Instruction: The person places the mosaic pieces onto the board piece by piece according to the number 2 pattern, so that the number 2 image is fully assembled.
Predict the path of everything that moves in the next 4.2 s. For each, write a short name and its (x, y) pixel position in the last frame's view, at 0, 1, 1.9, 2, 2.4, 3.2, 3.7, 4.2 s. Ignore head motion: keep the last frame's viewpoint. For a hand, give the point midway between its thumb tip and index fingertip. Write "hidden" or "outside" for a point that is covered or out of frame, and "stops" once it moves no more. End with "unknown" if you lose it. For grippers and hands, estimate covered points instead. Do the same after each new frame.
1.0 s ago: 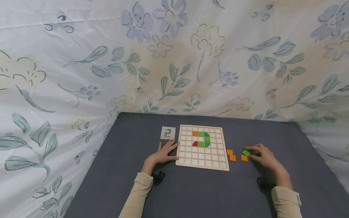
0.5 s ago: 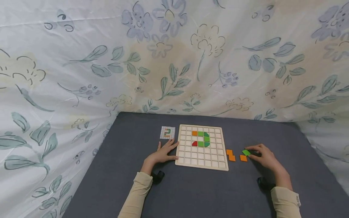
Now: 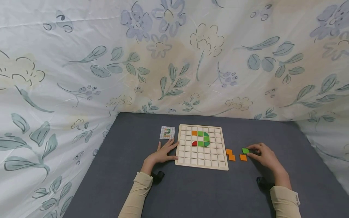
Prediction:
green square tile: (245, 151) (233, 148) (215, 147) (213, 147) (206, 147) (197, 148) stops
right hand: (249, 153) (236, 150) (219, 149) (216, 149) (209, 149) (199, 150) stops

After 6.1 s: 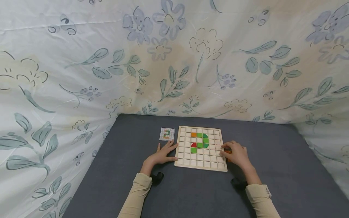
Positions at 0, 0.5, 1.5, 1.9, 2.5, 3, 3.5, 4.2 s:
orange square tile: (228, 153) (228, 153) (229, 152) (229, 152) (228, 151) (230, 148) (222, 148) (210, 152)
right hand: (223, 151) (229, 152) (231, 151) (233, 152) (233, 152) (234, 150) (225, 150) (213, 154)

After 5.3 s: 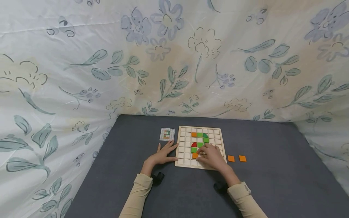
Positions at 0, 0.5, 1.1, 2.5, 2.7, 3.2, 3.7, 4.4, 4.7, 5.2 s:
orange square tile: (231, 159) (231, 159) (231, 159) (231, 159) (231, 159) (231, 158) (231, 157) (221, 154) (214, 154) (206, 155)
right hand: (198, 157) (197, 158) (200, 157) (226, 157) (228, 157) (234, 160) (235, 159) (224, 156) (218, 156) (208, 157)

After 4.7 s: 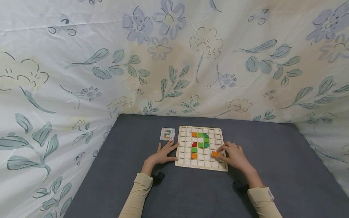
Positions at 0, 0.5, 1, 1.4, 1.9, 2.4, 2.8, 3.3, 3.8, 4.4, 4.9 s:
orange square tile: (215, 154) (206, 155) (202, 156) stops
right hand: (218, 156) (209, 157) (205, 158) (204, 159) (204, 158) (209, 158) (218, 157) (229, 157) (236, 156) (245, 160) (246, 160)

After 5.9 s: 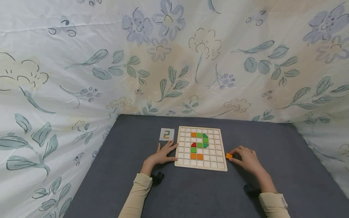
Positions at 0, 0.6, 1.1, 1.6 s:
orange square tile: (229, 156) (218, 155) (210, 156) (207, 157)
right hand: (232, 157) (220, 157) (213, 158) (209, 158)

